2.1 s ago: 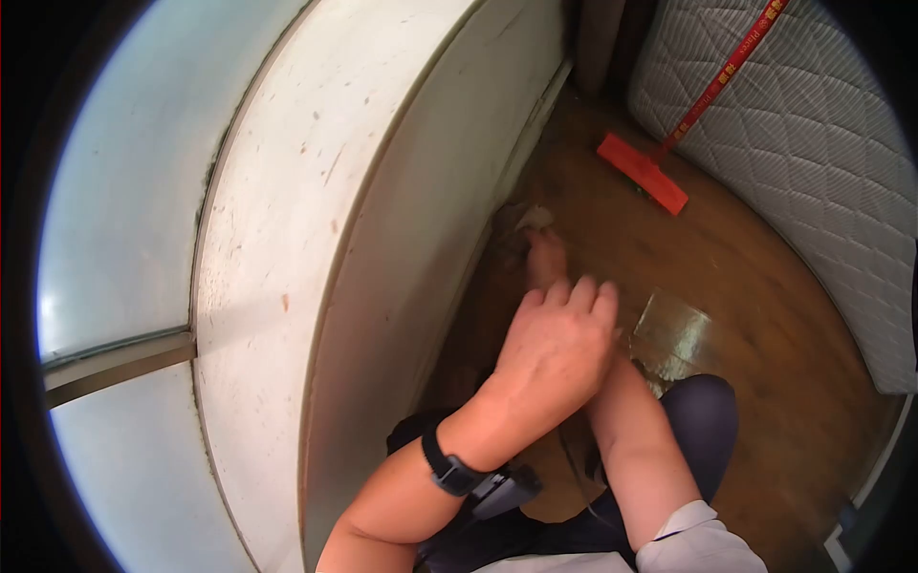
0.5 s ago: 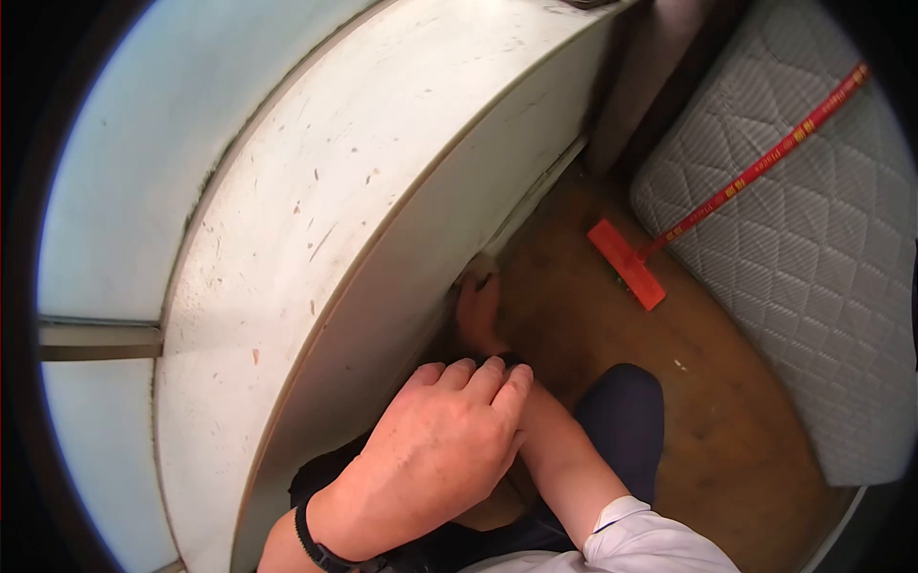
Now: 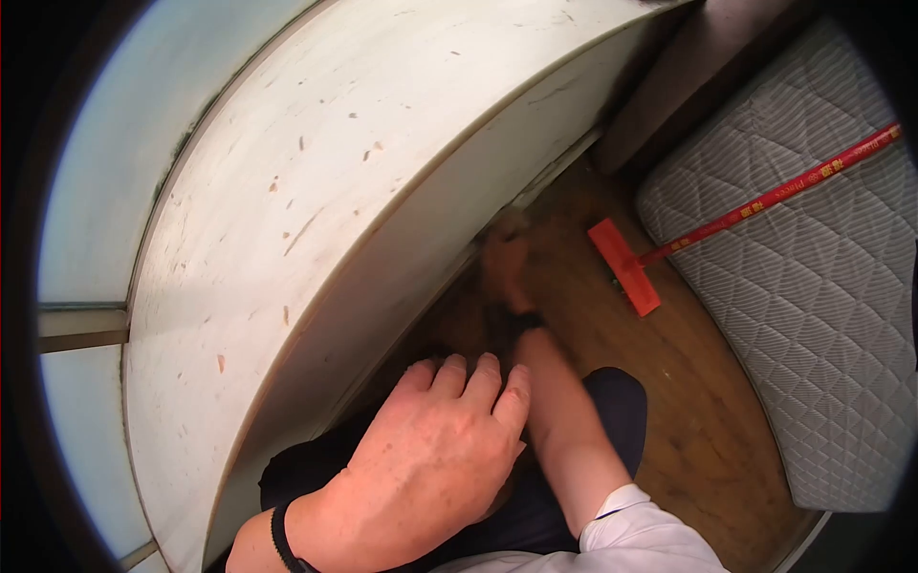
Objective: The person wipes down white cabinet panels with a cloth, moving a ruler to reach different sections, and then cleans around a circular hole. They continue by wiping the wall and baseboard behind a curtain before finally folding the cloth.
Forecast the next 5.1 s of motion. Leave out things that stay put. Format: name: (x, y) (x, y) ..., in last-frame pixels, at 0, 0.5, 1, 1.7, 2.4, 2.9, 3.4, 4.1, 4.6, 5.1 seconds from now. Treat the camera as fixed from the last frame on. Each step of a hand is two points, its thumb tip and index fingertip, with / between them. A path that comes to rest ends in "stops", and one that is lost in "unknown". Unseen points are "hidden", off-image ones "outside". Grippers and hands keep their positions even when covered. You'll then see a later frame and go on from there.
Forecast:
gray-beige cleaning cloth: (509, 222) (547, 178) (561, 162) (495, 232) (470, 255) (562, 166) (397, 331) (561, 300) (629, 328) (616, 382)
left hand: (500, 446)/(514, 378) (516, 441)/(531, 370) (487, 441)/(502, 375) (539, 463)/(558, 395) (525, 462)/(540, 396) (508, 468)/(519, 400) (542, 450)/(553, 389) (582, 442)/(582, 420) (577, 432)/(570, 428) (559, 422)/(554, 426)
right hand: (496, 223)/(502, 226) (534, 181)/(542, 186) (541, 173)/(542, 180) (481, 236)/(484, 241) (459, 263)/(465, 265) (533, 187)/(538, 189) (427, 308)/(428, 307) (558, 302)/(543, 293) (663, 341)/(636, 304) (636, 412)/(608, 381)

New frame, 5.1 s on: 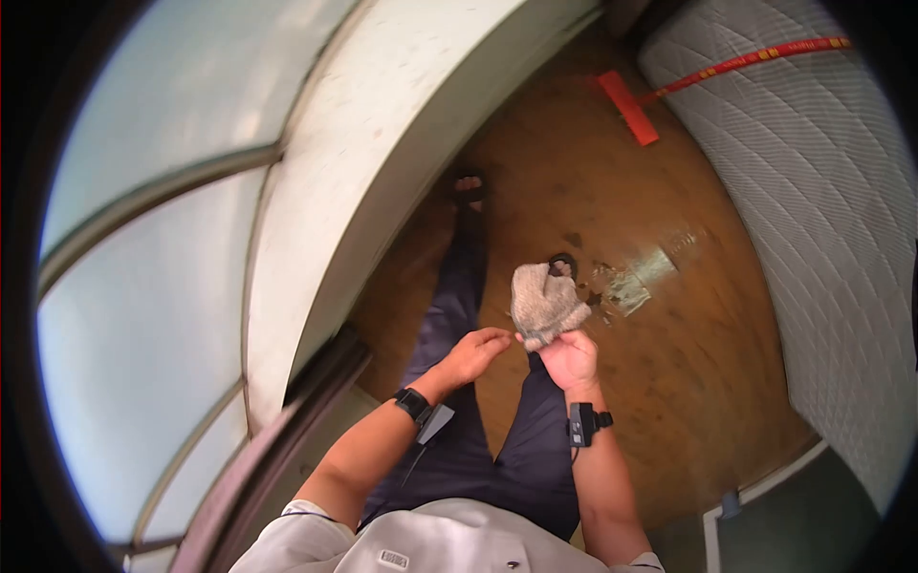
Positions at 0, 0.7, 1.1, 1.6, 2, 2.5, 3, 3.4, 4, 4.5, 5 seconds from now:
gray-beige cleaning cloth: (545, 302) (526, 337) (482, 369) (490, 391) (503, 389) (496, 394) (500, 402) (511, 415) (530, 452) (568, 474) (618, 492)
left hand: (503, 339)/(510, 337) (512, 343)/(521, 344) (463, 384)/(472, 377) (479, 408)/(484, 406) (486, 402)/(492, 395) (481, 411)/(487, 404) (484, 420)/(489, 414) (489, 430)/(494, 423) (504, 457)/(510, 450) (553, 479)/(555, 472) (611, 496)/(610, 489)
right hand: (562, 331)/(543, 299) (547, 340)/(538, 330) (517, 371)/(507, 362) (516, 385)/(508, 375) (528, 388)/(519, 377) (521, 381)/(510, 377) (531, 391)/(519, 386) (546, 414)/(536, 405) (554, 459)/(550, 449) (580, 480)/(580, 471) (619, 498)/(621, 490)

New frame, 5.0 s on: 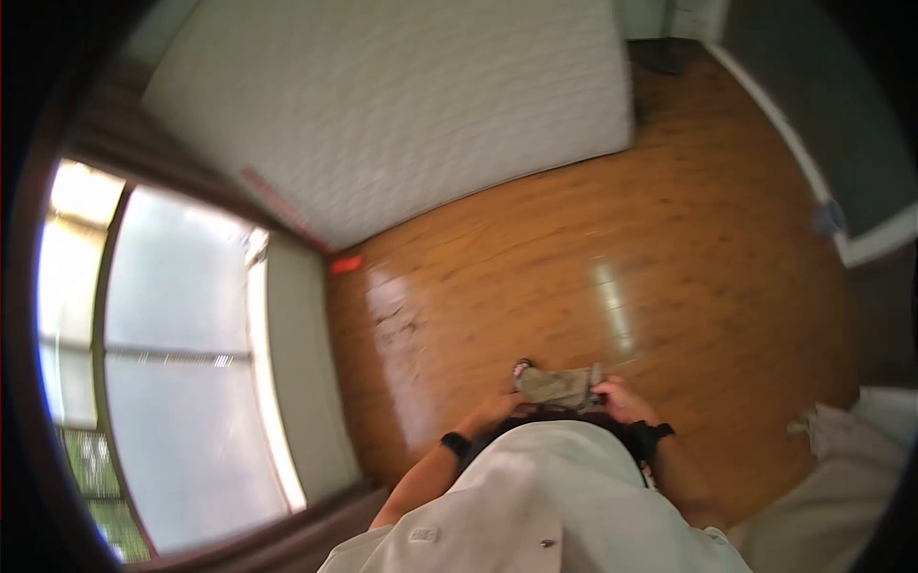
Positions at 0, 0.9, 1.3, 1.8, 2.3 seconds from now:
gray-beige cleaning cloth: (558, 385) (648, 259) (682, 224) (752, 198) (803, 165)
left hand: (529, 396)/(535, 395) (628, 240)/(630, 246) (661, 209)/(662, 214) (733, 177)/(734, 183) (788, 145)/(788, 151)
right hand: (593, 390)/(583, 381) (668, 287)/(662, 278) (702, 247)/(697, 241) (765, 222)/(759, 213) (815, 185)/(811, 178)

